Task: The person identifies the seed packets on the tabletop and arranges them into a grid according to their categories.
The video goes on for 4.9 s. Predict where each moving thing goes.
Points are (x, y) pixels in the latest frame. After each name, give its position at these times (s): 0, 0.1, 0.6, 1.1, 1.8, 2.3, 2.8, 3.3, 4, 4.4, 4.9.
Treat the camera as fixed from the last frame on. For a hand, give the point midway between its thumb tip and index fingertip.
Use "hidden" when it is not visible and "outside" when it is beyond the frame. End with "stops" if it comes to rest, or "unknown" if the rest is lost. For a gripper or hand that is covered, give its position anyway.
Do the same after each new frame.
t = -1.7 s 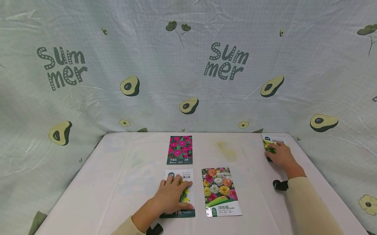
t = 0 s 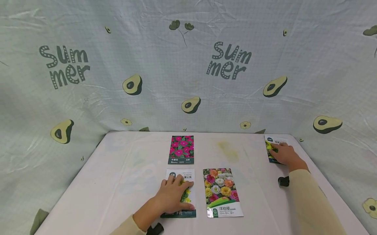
yellow sunflower seed packet: (278, 149) (278, 149) (278, 149) (278, 149) (277, 150) (275, 151) (273, 152) (271, 152) (267, 153) (266, 154) (263, 154)
right hand: (269, 148) (270, 149) (269, 149) (268, 149) (267, 150) (266, 151) (263, 151) (261, 152) (257, 153) (255, 153) (253, 154)

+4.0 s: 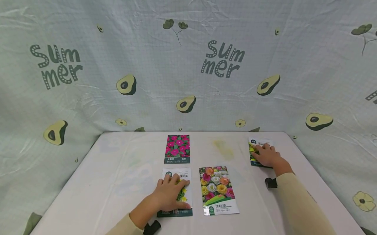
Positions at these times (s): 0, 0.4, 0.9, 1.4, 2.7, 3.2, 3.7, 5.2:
yellow sunflower seed packet: (262, 151) (260, 152) (258, 152) (257, 157) (246, 157) (242, 152) (239, 151) (230, 149)
right hand: (252, 151) (250, 151) (248, 152) (246, 156) (235, 156) (231, 152) (228, 151) (219, 149)

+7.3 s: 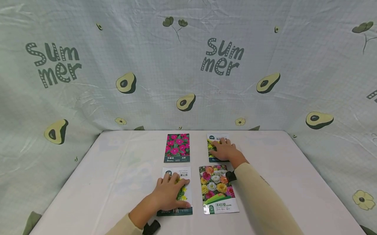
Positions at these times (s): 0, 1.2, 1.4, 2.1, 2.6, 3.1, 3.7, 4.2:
yellow sunflower seed packet: (220, 148) (216, 148) (216, 147) (213, 148) (211, 149) (209, 149) stops

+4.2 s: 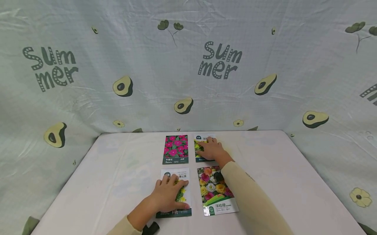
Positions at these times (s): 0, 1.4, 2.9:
right hand: (195, 147) (202, 180) (200, 188)

